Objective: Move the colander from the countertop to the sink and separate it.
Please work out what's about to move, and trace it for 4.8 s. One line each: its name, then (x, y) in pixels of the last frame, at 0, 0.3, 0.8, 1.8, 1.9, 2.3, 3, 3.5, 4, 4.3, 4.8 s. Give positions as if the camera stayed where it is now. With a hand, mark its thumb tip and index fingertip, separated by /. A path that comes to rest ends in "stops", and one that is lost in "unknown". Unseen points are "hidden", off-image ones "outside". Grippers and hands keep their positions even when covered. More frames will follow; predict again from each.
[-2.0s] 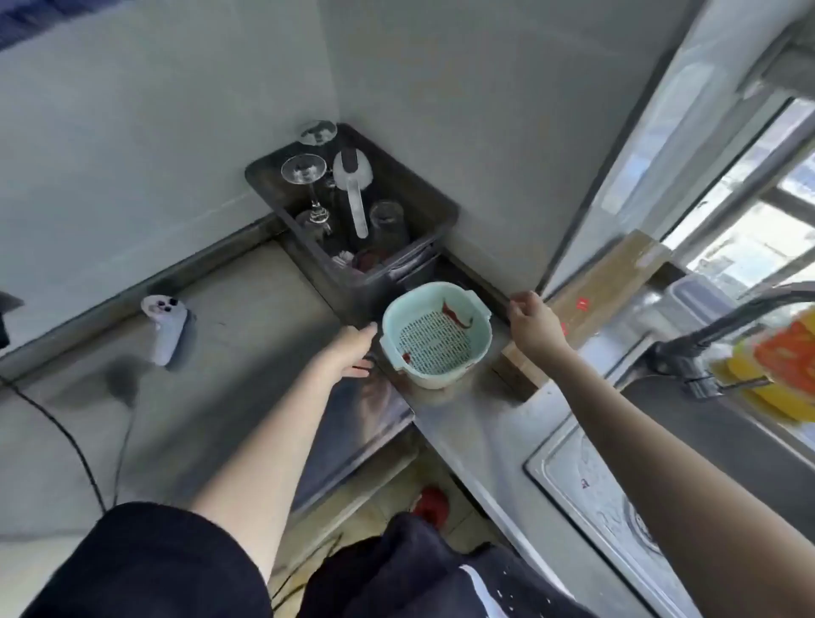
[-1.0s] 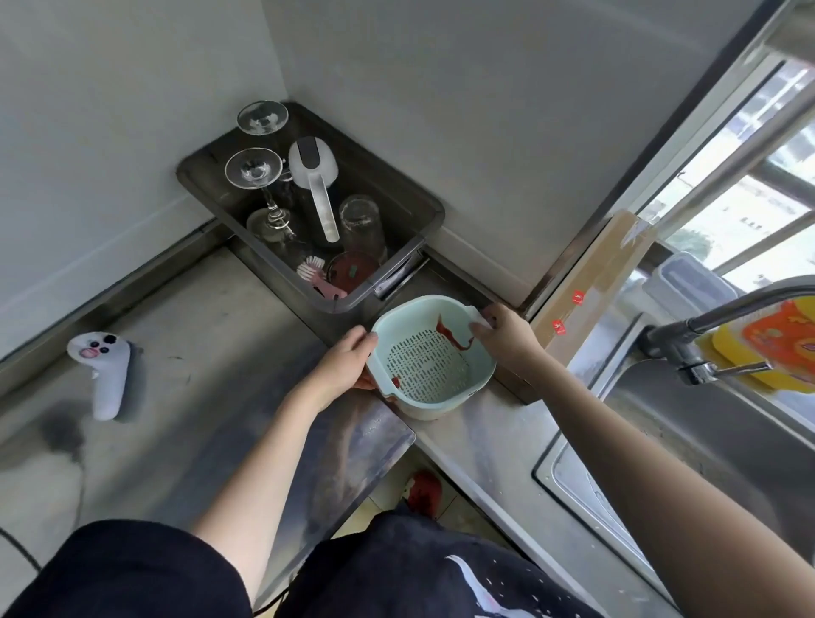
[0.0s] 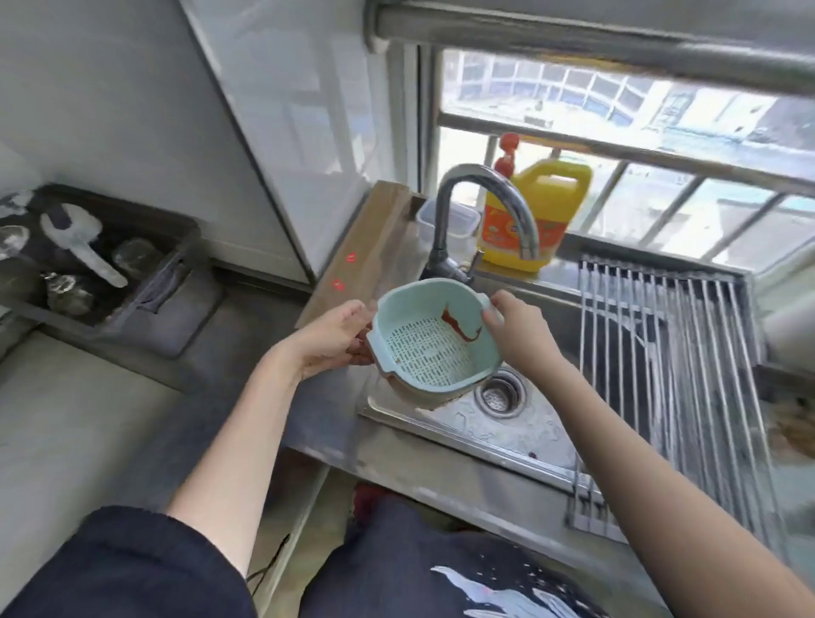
mint green colander: (434, 338) (490, 353) (490, 352) (496, 364) (501, 364) (508, 356) (511, 342) (556, 314) (616, 287) (636, 271) (637, 283)
cream colander: hidden hidden hidden hidden hidden hidden (466, 345) (470, 337) (484, 331) (491, 328) (499, 318)
left hand: (382, 315)/(380, 329) (432, 337)/(439, 345) (444, 334)/(455, 336) (456, 349)/(451, 352) (462, 354)/(457, 353) (468, 338)/(462, 343) (459, 335)/(450, 334) (448, 331)/(450, 328) (462, 326)/(459, 320) (466, 327)/(460, 320) (465, 317)/(459, 311)
right hand: (484, 303)/(488, 312) (547, 339)/(548, 352) (542, 355)/(541, 364) (532, 372)/(545, 376) (539, 371)/(548, 374) (546, 368)/(560, 374) (551, 356)/(555, 361) (584, 348)/(578, 350) (616, 329)/(614, 331) (629, 313)/(633, 317) (631, 320)/(631, 321)

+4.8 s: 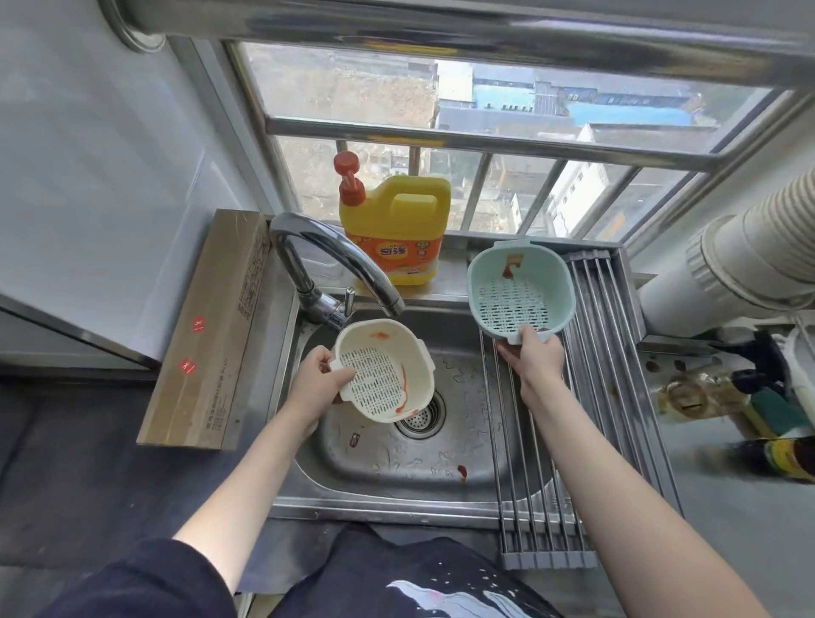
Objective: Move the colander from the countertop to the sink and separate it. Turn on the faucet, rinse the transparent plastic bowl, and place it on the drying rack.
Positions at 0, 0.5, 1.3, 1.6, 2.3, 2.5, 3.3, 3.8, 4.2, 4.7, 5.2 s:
mint green colander: (520, 294) (458, 319) (472, 375) (474, 387) (474, 387) (474, 387) hidden hidden hidden hidden hidden
cream colander: (385, 370) (376, 375) (377, 375) (385, 383) (393, 388) (426, 384) (461, 407) (484, 423) stops
transparent plastic bowl: hidden hidden hidden hidden (359, 416) (367, 395) (377, 374) (374, 374) (381, 362) (378, 388) (391, 375)
left hand: (350, 370)/(340, 369) (354, 369)/(335, 371) (360, 372)/(343, 370) (360, 384)/(348, 380) (340, 379)/(334, 389) (340, 381)/(332, 385) (337, 376)/(334, 379) (334, 379)/(328, 381) (336, 380)/(327, 382) (328, 403)/(337, 407) (328, 378)/(332, 382)
right hand: (522, 329)/(523, 327) (487, 349)/(479, 347) (469, 400)/(462, 401) (419, 403)/(422, 417) (431, 421)/(422, 418) (431, 433)/(436, 419) unknown

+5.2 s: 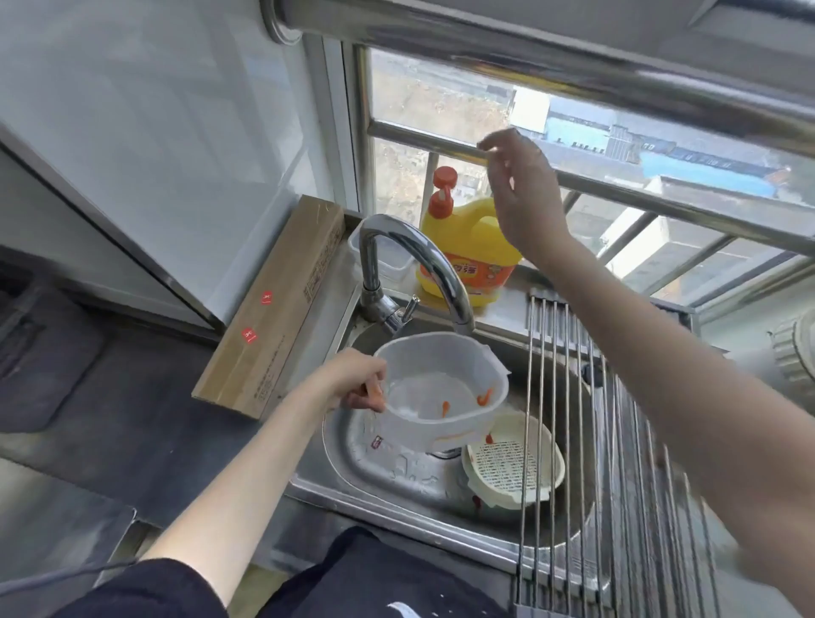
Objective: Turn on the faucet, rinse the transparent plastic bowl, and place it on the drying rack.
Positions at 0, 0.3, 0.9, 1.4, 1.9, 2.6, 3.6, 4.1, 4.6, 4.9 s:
transparent plastic bowl: (439, 390) (486, 348) (487, 301) (455, 360) (431, 396) (443, 388) (455, 389) (471, 380) (470, 398) (468, 388)
left hand: (377, 378)/(381, 383) (412, 329)/(409, 325) (420, 285)/(421, 290) (393, 341)/(390, 349) (379, 398)/(382, 408) (388, 392)/(390, 396) (414, 400)/(422, 401) (425, 389)/(431, 390) (419, 396)/(428, 398) (414, 393)/(423, 395)
right hand: (496, 153)/(485, 151) (419, 139)/(414, 171) (396, 170)/(396, 194) (494, 179)/(484, 188) (401, 306)/(401, 313) (419, 324)/(410, 327) (486, 382)/(463, 364) (473, 406)/(442, 370) (469, 424)/(431, 404) (455, 407)/(435, 369)

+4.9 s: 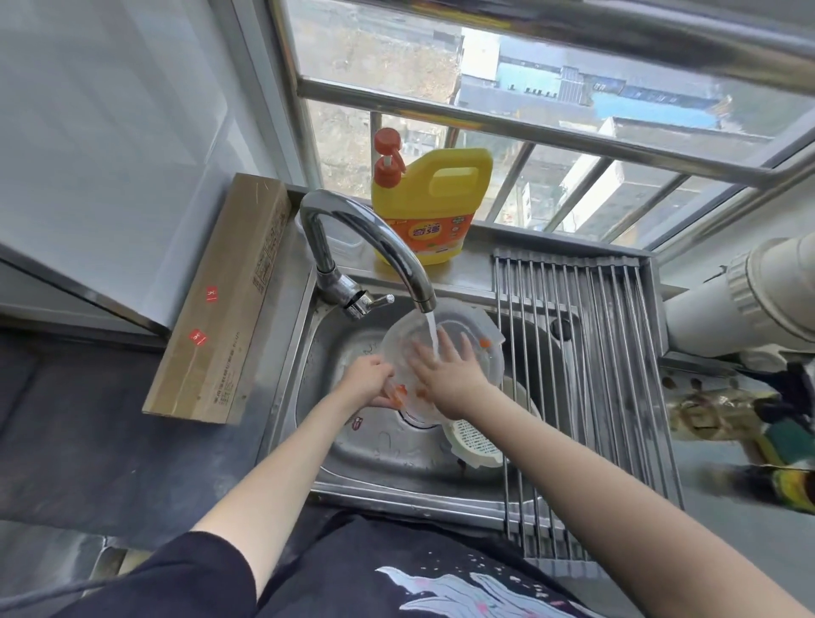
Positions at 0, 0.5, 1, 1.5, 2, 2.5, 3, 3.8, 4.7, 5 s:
transparent plastic bowl: (441, 361) (432, 369) (430, 368) (384, 370) (398, 364) (420, 349) (426, 336) (421, 371) (411, 366) (413, 370)
left hand: (387, 373)/(395, 374) (383, 378)/(393, 378) (376, 369)/(385, 373) (336, 374)/(334, 381) (352, 374)/(357, 376) (383, 377)/(392, 370) (398, 375)/(404, 370) (373, 386)/(376, 389) (367, 357)/(358, 362) (363, 352)/(356, 357)
right hand: (429, 381)/(405, 345) (452, 392)/(407, 387) (435, 397)/(402, 376) (435, 443)/(431, 433) (463, 416)/(450, 414) (418, 410)/(401, 370) (450, 411)/(448, 407) (399, 402)/(386, 367) (449, 366)/(436, 336) (471, 406)/(461, 406)

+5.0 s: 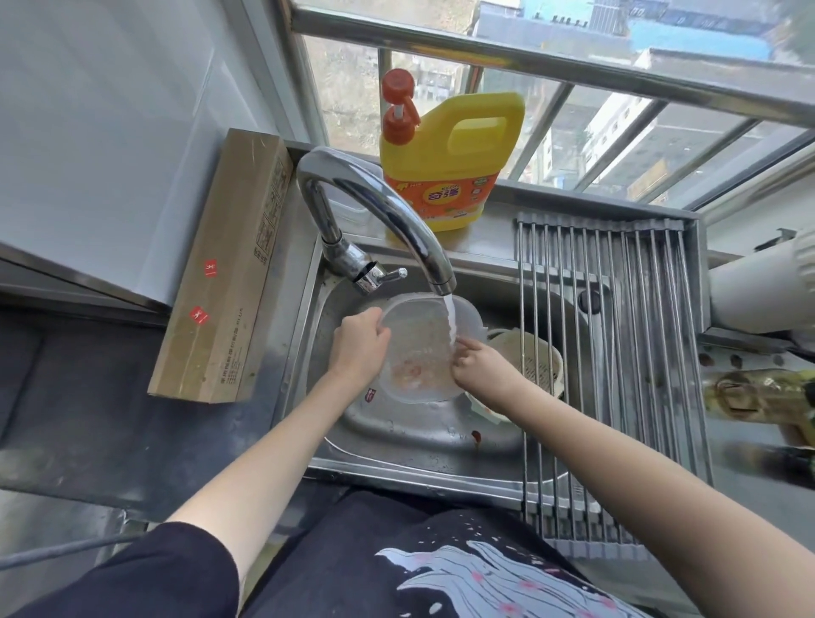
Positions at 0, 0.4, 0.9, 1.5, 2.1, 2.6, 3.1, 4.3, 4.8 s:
transparent plastic bowl: (428, 347) (436, 321) (429, 319) (435, 305) (438, 313) (422, 329) stops
left hand: (374, 329)/(367, 336) (382, 335)/(377, 340) (383, 344)/(388, 346) (411, 354)/(415, 348) (419, 362)/(418, 349) (392, 375)/(395, 363) (398, 374)/(414, 370) (420, 366)/(434, 363) (401, 369)/(398, 361)
right hand: (489, 382)/(477, 382) (458, 372)/(432, 354) (448, 401)/(435, 386) (431, 375)/(425, 362) (448, 380)/(423, 354) (434, 379)/(433, 374) (410, 369)/(444, 379) (436, 337)/(447, 350) (481, 331)/(475, 301)

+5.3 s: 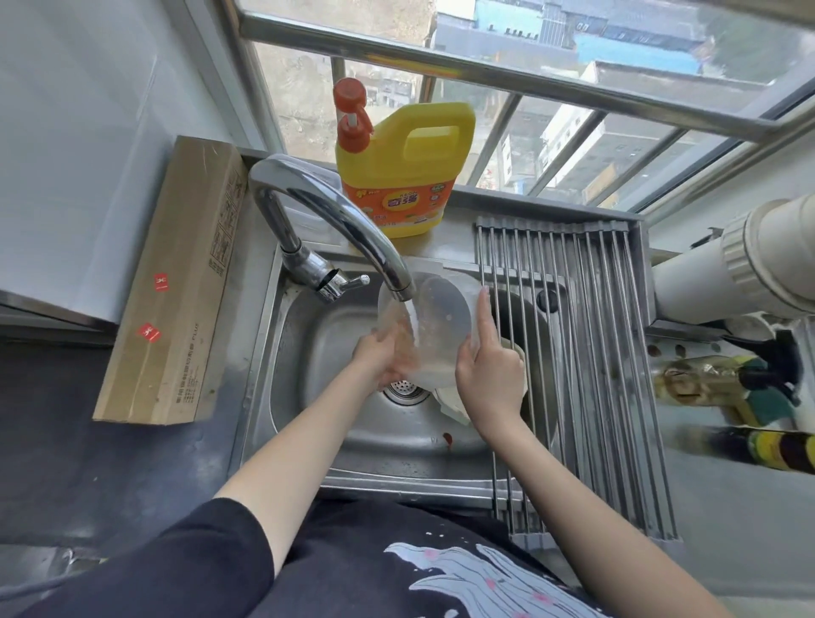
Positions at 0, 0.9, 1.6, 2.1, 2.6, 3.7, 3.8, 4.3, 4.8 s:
transparent plastic bowl: (429, 324) (430, 385) (410, 329) (422, 321) (430, 309) (424, 303) (419, 301) (390, 336) (391, 342)
left hand: (395, 330)/(397, 335) (394, 425)/(400, 443) (364, 346)/(365, 356) (362, 324)/(355, 337) (364, 314)/(357, 329) (378, 327)/(378, 346) (375, 335)/(379, 351) (353, 375)/(355, 384) (334, 361)/(334, 389)
right hand: (471, 341)/(489, 289) (436, 323)/(446, 339) (459, 343)/(463, 297) (471, 345)/(459, 307) (467, 369)/(434, 321) (419, 359)/(420, 357) (426, 359)/(418, 359) (446, 334)/(436, 329) (436, 356)/(409, 313)

